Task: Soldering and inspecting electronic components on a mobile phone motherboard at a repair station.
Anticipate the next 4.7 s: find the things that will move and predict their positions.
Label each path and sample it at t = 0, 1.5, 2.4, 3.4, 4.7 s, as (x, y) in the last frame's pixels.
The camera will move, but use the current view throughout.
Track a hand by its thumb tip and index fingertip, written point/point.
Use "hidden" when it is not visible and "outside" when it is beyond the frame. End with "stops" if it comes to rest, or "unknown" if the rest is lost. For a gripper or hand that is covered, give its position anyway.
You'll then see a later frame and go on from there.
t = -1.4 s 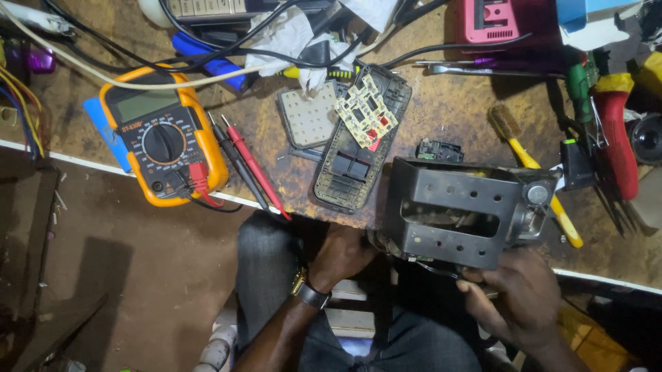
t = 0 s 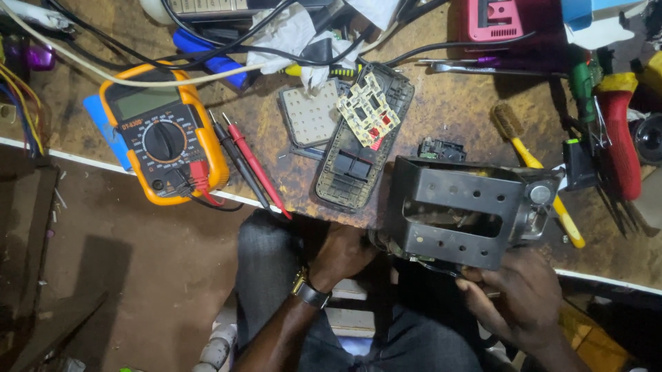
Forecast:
left hand: (378, 240)/(382, 216) (382, 240)/(380, 226) (377, 240)/(379, 225) (378, 242)/(379, 233) (385, 240)/(384, 225)

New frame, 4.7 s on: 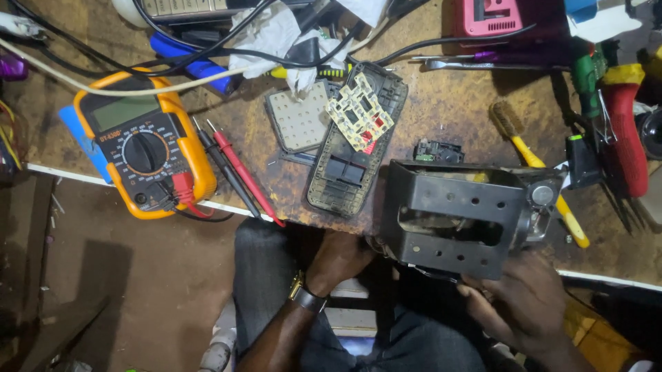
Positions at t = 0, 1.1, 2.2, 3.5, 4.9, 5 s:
black metal tweezers: (447, 277) (446, 276) (446, 276) (446, 276) (463, 275) (490, 279)
hot air gun handpiece: (375, 245) (375, 244) (375, 244) (375, 245) (352, 259) (343, 267)
left hand: (382, 241)/(381, 226) (377, 239)/(375, 240) (384, 243)/(383, 222) (377, 246)/(379, 221) (349, 273)/(361, 243) (346, 283)/(351, 239)
right hand: (467, 288)/(471, 277) (465, 287)/(472, 276) (464, 287)/(470, 277) (464, 286)/(472, 276) (479, 288)/(485, 275) (506, 297)/(511, 281)

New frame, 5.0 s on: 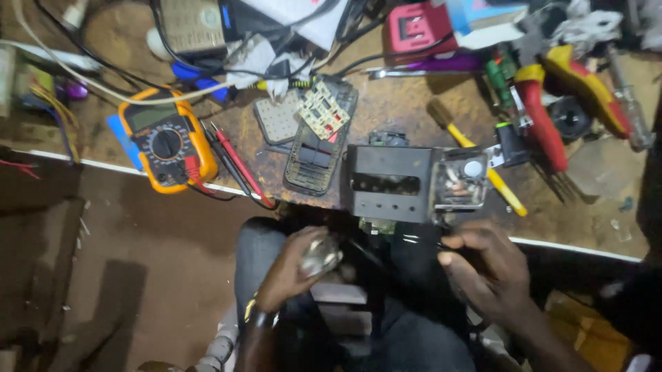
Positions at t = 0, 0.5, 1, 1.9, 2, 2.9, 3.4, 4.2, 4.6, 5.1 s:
black metal tweezers: (432, 243) outside outside hidden hidden (398, 256) (408, 224) (406, 240) stops
hot air gun handpiece: (322, 256) (337, 295) (609, 279) outside outside hidden hidden hidden hidden hidden
left hand: (325, 271)/(327, 230) (385, 315)/(395, 286) (657, 340)/(633, 295) outside outside/(616, 352) (384, 292)/(387, 286) (373, 286)/(370, 276) (341, 249)/(343, 237) (341, 250)/(341, 231) (341, 250)/(343, 231)
right hand: (446, 256)/(449, 242) outside outside outside outside (405, 267)/(404, 254) (424, 236)/(421, 227) (417, 247)/(416, 238) stops

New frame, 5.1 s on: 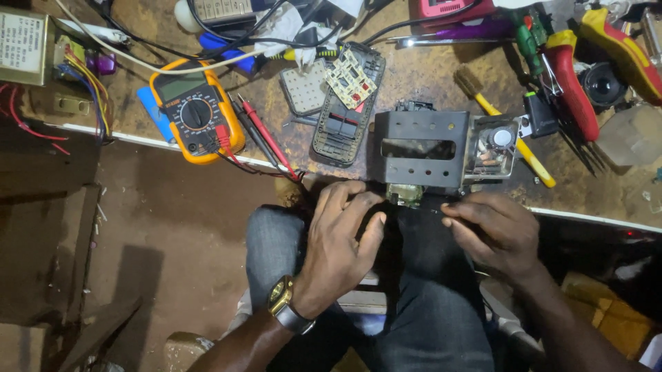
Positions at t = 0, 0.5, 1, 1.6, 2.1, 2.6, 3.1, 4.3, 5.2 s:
black metal tweezers: (437, 211) (437, 211) (438, 212) (439, 211) (442, 216) (464, 71) (446, 63) stops
dark perforated metal soldering stand: (442, 149) (442, 149) (442, 149) (442, 149) (442, 149) (442, 149) (442, 149) (462, 140) outside
right hand: (449, 221)/(448, 209) (448, 220)/(448, 210) (450, 220)/(450, 210) (448, 220)/(451, 208) (454, 224)/(455, 212) (474, 90)/(478, 64) (495, 86)/(482, 72) (471, 186)/(512, 94) outside

